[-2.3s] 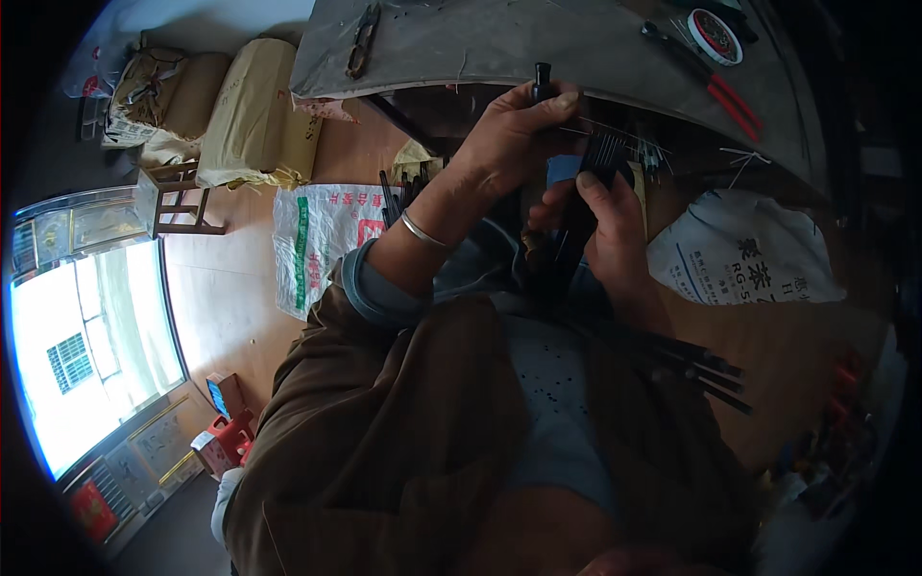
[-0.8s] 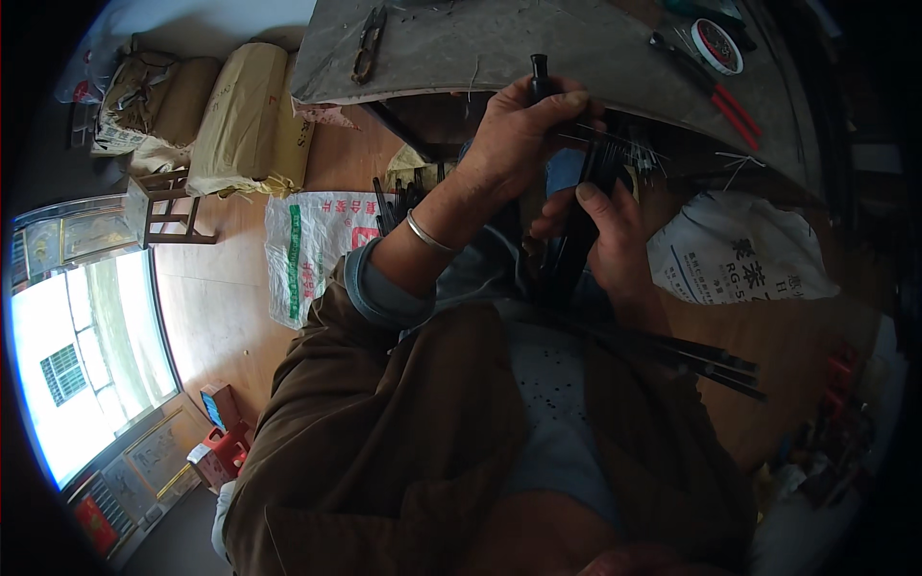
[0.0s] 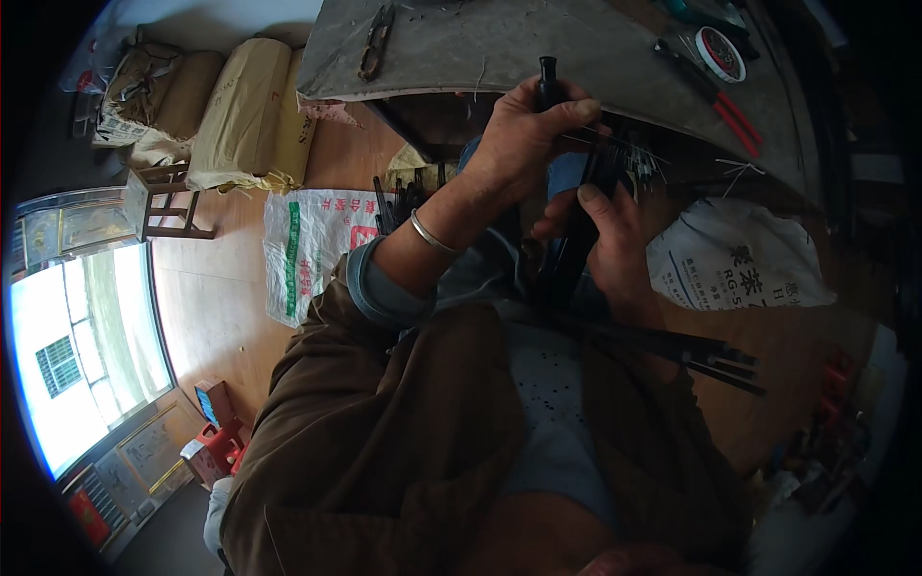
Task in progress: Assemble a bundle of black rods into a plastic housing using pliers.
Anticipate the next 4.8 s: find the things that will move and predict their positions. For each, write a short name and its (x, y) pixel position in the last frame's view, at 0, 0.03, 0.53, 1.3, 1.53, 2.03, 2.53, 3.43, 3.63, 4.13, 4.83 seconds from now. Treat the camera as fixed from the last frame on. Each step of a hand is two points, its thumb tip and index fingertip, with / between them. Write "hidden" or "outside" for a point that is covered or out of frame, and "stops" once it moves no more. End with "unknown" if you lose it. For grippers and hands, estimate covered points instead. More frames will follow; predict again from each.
bundle of black rods: (579, 230) (579, 230) (567, 238) (576, 226) (578, 231) (574, 231) (575, 233) (580, 243) (578, 243) (588, 249) (587, 248)
black plastic housing: (547, 84) (547, 84) (542, 78) (535, 120) (542, 121) (537, 125) (535, 128) (549, 138) (545, 135) (544, 146) (623, 87)
thin metal wire: (625, 145) (625, 145) (630, 145) (620, 149) (615, 143) (603, 140) (617, 146) (624, 158) (619, 157) (625, 161) (613, 155)
left hand: (586, 102)/(587, 99) (587, 104)/(586, 100) (587, 109)/(582, 100) (581, 150)/(578, 133) (584, 155)/(586, 140) (583, 148)/(585, 133) (583, 149)/(582, 141) (583, 162)/(583, 156) (577, 158)/(579, 154) (589, 164)/(587, 158) (633, 77)/(635, 125)
right hand: (591, 183)/(570, 180) (591, 183)/(570, 180) (576, 186)/(573, 163) (575, 181)/(569, 173) (580, 181)/(565, 181) (585, 179)/(563, 196) (583, 184)/(564, 199) (587, 203)/(564, 210) (583, 202)/(562, 210) (590, 198)/(593, 169) (594, 180)/(592, 167)

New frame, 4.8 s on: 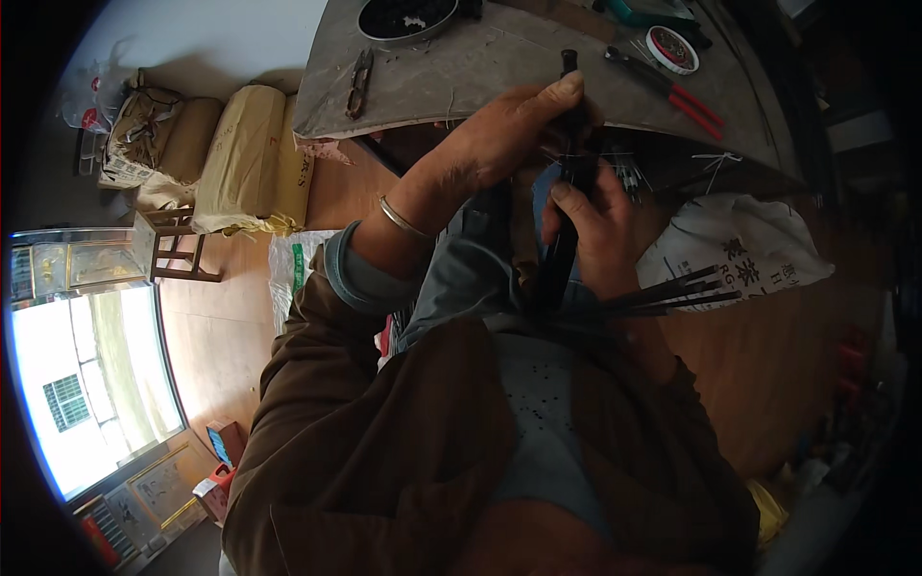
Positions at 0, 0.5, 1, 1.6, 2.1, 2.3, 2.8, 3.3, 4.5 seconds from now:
bundle of black rods: (560, 245) (556, 262) (558, 254) (559, 251) (563, 239) (570, 244) (568, 247) (550, 219) (542, 217)
black plastic housing: (572, 94) (579, 108) (573, 114) (571, 119) (566, 123) (579, 129) (574, 125) (589, 110) (565, 108)
left hand: (576, 82)/(590, 127) (581, 107)/(591, 112) (581, 116)/(580, 113) (561, 119)/(570, 123) (568, 179)/(571, 152) (577, 188)/(583, 160) (560, 170)/(577, 133) (585, 168)/(566, 123) (576, 152)/(569, 147)
right hand: (558, 181)/(556, 171) (565, 181)/(561, 173) (563, 180)/(558, 172) (565, 176)/(557, 171) (559, 196)/(552, 180) (576, 199)/(557, 185) (575, 186)/(549, 167) (570, 159)/(568, 140) (553, 170)/(548, 175)

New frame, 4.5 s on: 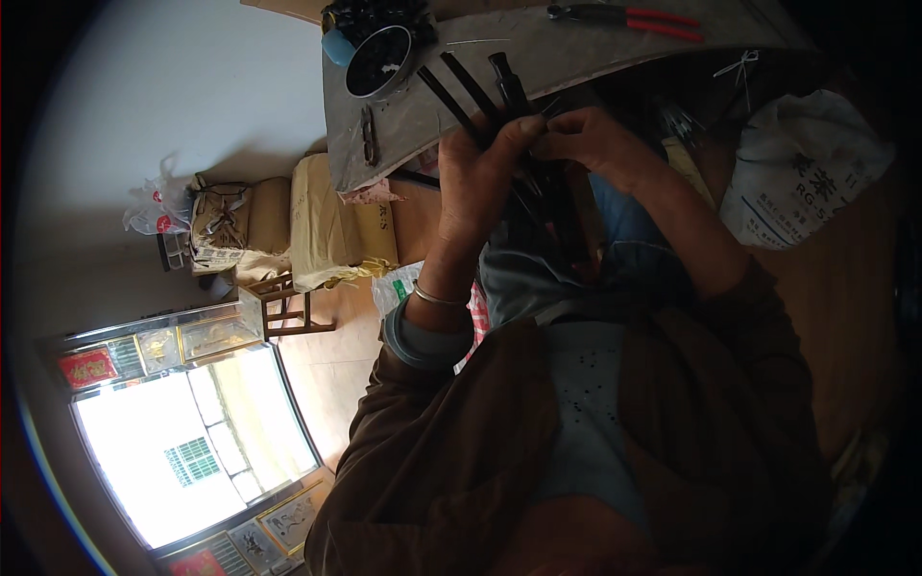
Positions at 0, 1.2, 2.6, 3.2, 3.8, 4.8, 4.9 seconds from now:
bundle of black rods: (536, 194) (549, 185) (570, 187) (563, 202) (566, 181) (524, 196) (524, 197)
black plastic housing: (510, 89) (537, 78) (545, 68) (530, 75) (559, 78) (482, 87) (483, 88)
red-handled pliers: (625, 17) (625, 17) (625, 17) (625, 17) (625, 17) (606, 124) (606, 117)
left hand: (530, 124)/(531, 122) (534, 103)/(563, 107) (547, 89)/(573, 88) (535, 98)/(562, 95) (562, 107)/(584, 106) (485, 108)/(518, 121) (487, 109)/(523, 121)
right hand: (529, 148)/(536, 154) (549, 135)/(551, 130) (588, 107)/(590, 113) (569, 117)/(572, 131) (595, 106)/(598, 118) (643, 130)/(645, 109) (648, 127)/(643, 105)

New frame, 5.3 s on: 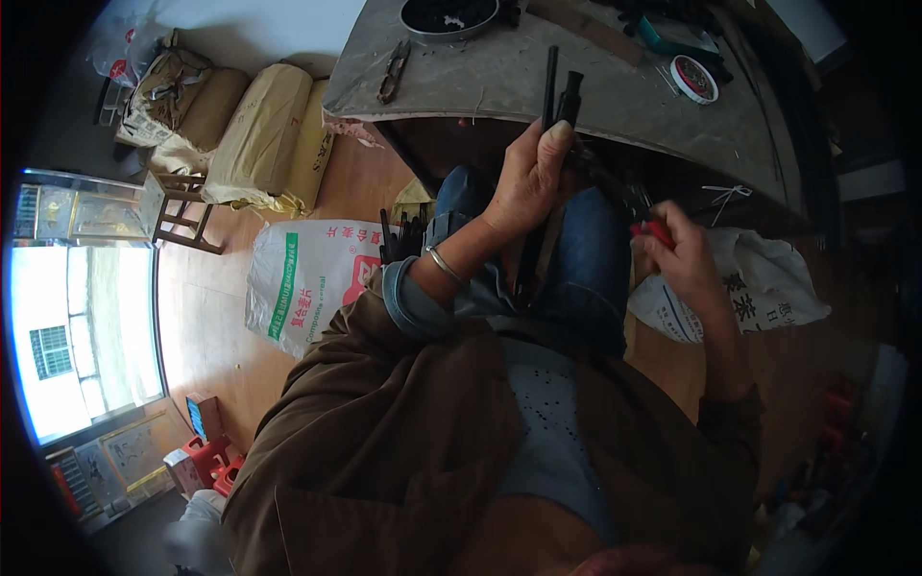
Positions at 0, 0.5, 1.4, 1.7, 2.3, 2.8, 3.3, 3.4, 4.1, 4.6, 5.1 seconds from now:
bundle of black rods: (539, 223) (569, 128) (541, 195) (557, 221) (574, 231) (582, 229) (573, 215) (575, 216) stops
black plastic housing: (569, 102) (586, 88) (579, 112) (602, 125) (623, 128) (630, 133) (609, 115) (613, 117) (619, 118) (621, 121) (627, 123)
red-handled pliers: (628, 199) (643, 259) (616, 269) (634, 241) (641, 247) (672, 239) (660, 216) (664, 213) (608, 231) (648, 229) (660, 226)
left hand: (564, 121)/(577, 146) (576, 125)/(589, 158) (564, 135)/(577, 174) (590, 140)/(596, 184) (605, 135)/(615, 183) (618, 138)/(624, 185) (601, 131)/(604, 170) (608, 136)/(606, 171) (621, 136)/(622, 152) (618, 137)/(612, 171) (623, 139)/(620, 170)
right hand: (642, 243)/(657, 228) (651, 268)/(645, 264) (628, 284)/(617, 302) (641, 294)/(634, 264) (629, 281)/(625, 312) (672, 264)/(683, 273) (676, 254)/(695, 228) (681, 249)/(700, 225) (575, 273)/(601, 263) (650, 247)/(676, 232) (664, 249)/(683, 237)

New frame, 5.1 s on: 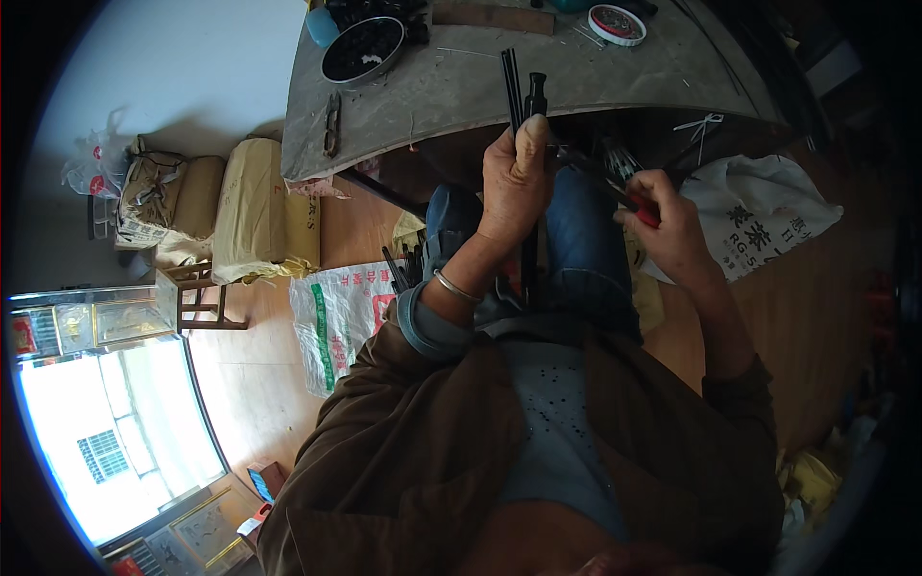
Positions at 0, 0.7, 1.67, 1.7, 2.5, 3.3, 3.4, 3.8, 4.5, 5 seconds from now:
bundle of black rods: (527, 209) (518, 220) (515, 223) (518, 223) (525, 213) (531, 225) (525, 230) (522, 227) (521, 220) (505, 188)
black plastic housing: (536, 99) (529, 105) (537, 110) (539, 110) (533, 113) (554, 117) (545, 112) (544, 108) (546, 104) (495, 84)
red-handled pliers: (612, 186) (598, 194) (599, 237) (602, 238) (602, 217) (628, 243) (624, 226) (602, 227) (598, 222) (621, 25)
left hand: (536, 117)/(550, 147) (509, 113)/(543, 144) (513, 119)/(540, 153) (518, 121)/(544, 155) (514, 124)/(553, 153) (553, 136)/(567, 162) (545, 132)/(561, 158) (525, 121)/(560, 158) (522, 111)/(565, 159) (484, 94)/(517, 121)
right hand: (630, 207)/(641, 188) (611, 225)/(608, 184) (602, 283)/(599, 279) (612, 294)/(603, 289) (620, 257)/(612, 237) (650, 291)/(640, 289) (638, 272)/(625, 254) (608, 258)/(588, 272) (594, 241)/(598, 281) (632, 38)/(637, 29)

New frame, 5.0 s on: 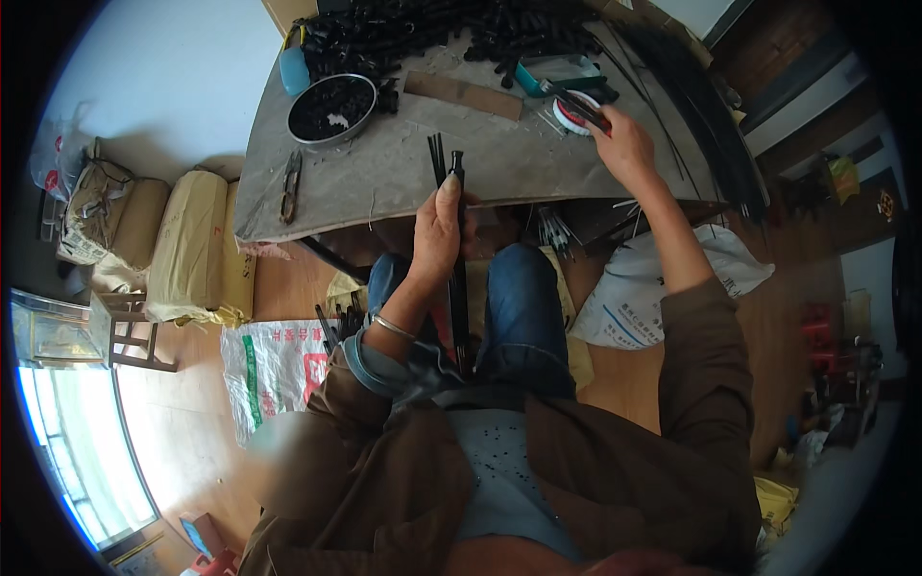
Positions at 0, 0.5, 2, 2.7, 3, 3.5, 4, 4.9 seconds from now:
bundle of black rods: (457, 274) (454, 261) (457, 309) (451, 324) (451, 326) (453, 326) (457, 325) (457, 319)
black plastic housing: (458, 168) (455, 174) (458, 202) (451, 196) (452, 196) (457, 199) (485, 206) (473, 199)
red-handled pliers: (583, 112) (574, 83) (542, 194) (514, 219) (517, 220) (515, 223) (544, 316) (560, 310)
left hand: (448, 179)/(473, 206) (446, 183)/(473, 211) (443, 218)/(486, 221) (434, 219)/(475, 210) (436, 220)/(478, 210) (436, 217)/(490, 231) (462, 213)/(501, 260) (452, 203)/(491, 249)
right hand: (592, 126)/(597, 117) (577, 96)/(586, 93) (502, 211)/(490, 224) (481, 236)/(468, 254) (480, 239)/(470, 255) (487, 251)/(484, 258) (538, 339)/(531, 349) (544, 321)/(537, 323)

